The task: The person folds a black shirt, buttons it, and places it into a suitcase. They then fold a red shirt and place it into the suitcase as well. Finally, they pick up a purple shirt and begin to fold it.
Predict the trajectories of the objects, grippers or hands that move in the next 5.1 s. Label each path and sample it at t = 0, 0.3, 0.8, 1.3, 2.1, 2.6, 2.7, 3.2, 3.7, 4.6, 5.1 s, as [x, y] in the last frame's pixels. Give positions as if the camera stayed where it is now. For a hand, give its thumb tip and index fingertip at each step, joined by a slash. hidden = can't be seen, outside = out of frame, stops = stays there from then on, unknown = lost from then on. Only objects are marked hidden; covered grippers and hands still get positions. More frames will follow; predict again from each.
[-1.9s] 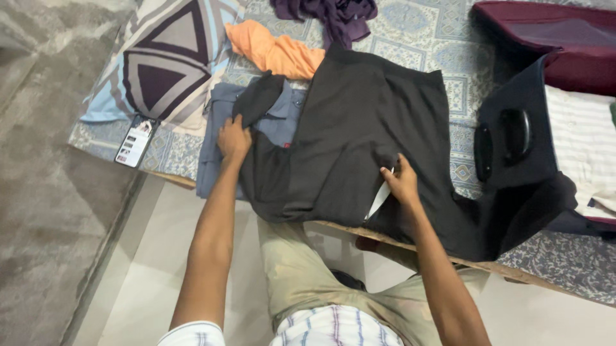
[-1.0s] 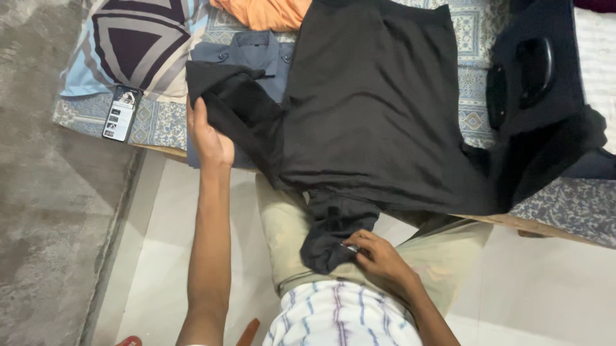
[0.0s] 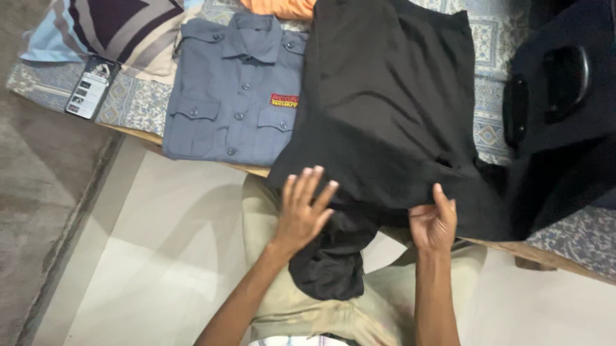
black hooded shirt with moose logo: [385, 125] [390, 120] [393, 115] [368, 107] [377, 119] [377, 117] [382, 117] [397, 125] [397, 122] [405, 116] [398, 120]
left hand: [332, 210]/[335, 183] [290, 189]/[298, 171] [298, 194]/[302, 179] [300, 188]/[303, 179] [316, 195]/[323, 186] [315, 193]/[324, 181] [318, 195]/[327, 180] [320, 188]/[323, 178] [314, 193]/[327, 179] [344, 216]/[346, 180] [320, 152]/[321, 149]
right hand: [438, 186]/[442, 174] [473, 185]/[482, 167] [484, 196]/[518, 199] [331, 50]/[349, 32] [377, 3]/outside [404, 125]/[414, 104] [424, 165]/[433, 142] [495, 192]/[504, 182] [552, 210]/[556, 212] [483, 161]/[487, 162] [384, 185]/[392, 171]

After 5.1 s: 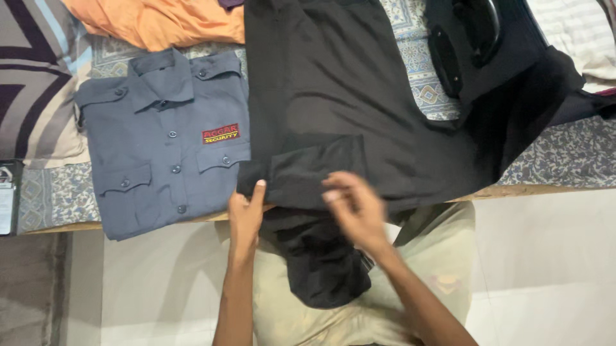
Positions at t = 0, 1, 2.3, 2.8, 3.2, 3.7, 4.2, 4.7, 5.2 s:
black hooded shirt with moose logo: [327, 120] [318, 129] [312, 133] [299, 128] [300, 127] [303, 133] [293, 133] [299, 134] [306, 139]
left hand: [262, 180]/[264, 175] [444, 146]/[409, 81] [200, 186]/[180, 165] [162, 205]/[142, 212] [222, 154]/[182, 145] [349, 41]/[326, 29] [301, 31]/[298, 25] [313, 18]/outside [215, 165]/[184, 134]
right hand: [332, 194]/[335, 176] [392, 177]/[391, 164] [397, 214]/[394, 196] [394, 219]/[392, 208] [390, 216]/[387, 207] [393, 222]/[394, 216] [389, 226]/[388, 220] [387, 223]/[386, 217] [393, 226]/[391, 217]

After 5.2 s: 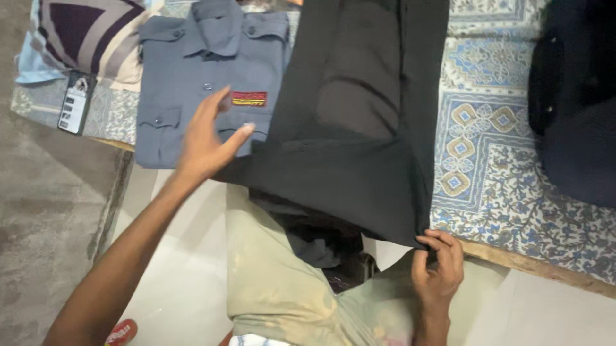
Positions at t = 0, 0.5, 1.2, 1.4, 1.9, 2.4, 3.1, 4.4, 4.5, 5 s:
black hooded shirt with moose logo: [356, 120] [346, 124] [353, 109] [357, 114] [353, 105] [353, 108] [356, 134] [350, 128] [347, 133] [338, 147]
left hand: [248, 129]/[225, 89] [208, 179]/[212, 161] [190, 161]/[196, 145] [179, 152]/[183, 142] [163, 161]/[158, 153] [445, 175]/[447, 150] [271, 224]/[271, 218] [305, 268]/[310, 248] [301, 263]/[305, 245] [282, 282]/[295, 260]
right hand: [425, 246]/[426, 237] [425, 247]/[425, 234] [414, 198]/[437, 178] [424, 184]/[448, 168] [388, 154]/[406, 128] [477, 177]/[449, 155] [440, 225]/[471, 215] [348, 269]/[350, 255] [358, 269]/[357, 256] [377, 282]/[370, 272]

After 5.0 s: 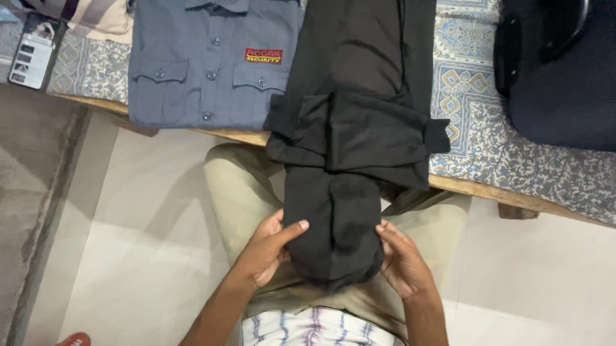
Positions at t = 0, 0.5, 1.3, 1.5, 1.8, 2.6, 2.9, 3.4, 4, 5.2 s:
black hooded shirt with moose logo: [356, 101] [358, 75] [360, 71] [360, 68] [361, 69] [362, 75] [359, 102] [343, 196] [366, 144] [363, 119]
left hand: [304, 224]/[308, 210] [293, 119]/[300, 113] [283, 166]/[306, 143] [285, 162]/[305, 143] [281, 161]/[304, 137] [276, 168]/[293, 145] [263, 202]/[287, 177] [246, 306]/[266, 279] [291, 132]/[291, 125] [285, 73]/[263, 56]
right hand: [382, 225]/[373, 220] [428, 141]/[404, 132] [387, 184]/[372, 158] [386, 185]/[374, 157] [394, 186]/[381, 152] [404, 190]/[396, 162] [431, 220]/[417, 190] [440, 317]/[422, 289] [465, 165]/[460, 153] [453, 94]/[466, 87]

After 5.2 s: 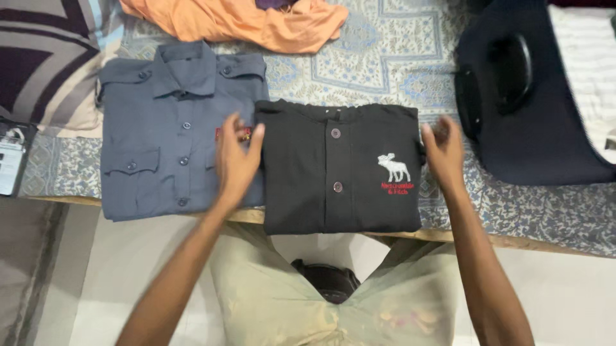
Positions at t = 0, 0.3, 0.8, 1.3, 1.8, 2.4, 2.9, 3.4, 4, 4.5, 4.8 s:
black hooded shirt with moose logo: [342, 166] [335, 174] [336, 170] [333, 169] [347, 200] outside outside outside outside [609, 97] [615, 108]
left hand: [260, 134]/[238, 121] [265, 223]/[248, 209] [284, 194]/[287, 201] [290, 187]/[275, 186] [280, 194]/[269, 189] unknown
right hand: [423, 131]/[435, 122] [404, 201]/[413, 186] [400, 183]/[388, 190] [407, 164]/[396, 177] [452, 168]/[444, 179] outside unknown

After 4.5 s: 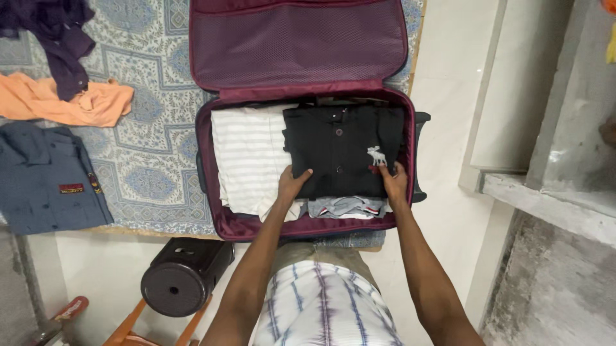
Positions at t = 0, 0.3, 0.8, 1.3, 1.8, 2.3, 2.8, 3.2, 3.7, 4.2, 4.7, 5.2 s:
left hand: [310, 170]/[300, 166] [309, 148]/[299, 148] [309, 145]/[296, 133] [327, 145]/[305, 124] [350, 149]/[339, 115] [332, 192]/[326, 167] [334, 238]/[319, 211] [322, 287]/[301, 271] [261, 317]/[231, 308] [178, 322]/[146, 309] [151, 314]/[122, 298] [119, 296]/[83, 283]
right hand: [380, 162]/[387, 158] [377, 151]/[392, 155] [382, 146]/[393, 141] [369, 148]/[393, 140] [358, 127]/[374, 107] [361, 180]/[380, 162] [351, 229]/[370, 205] [322, 272]/[333, 247] [266, 294]/[267, 273] [189, 298]/[190, 279] [165, 291]/[166, 274] [134, 275]/[133, 254]

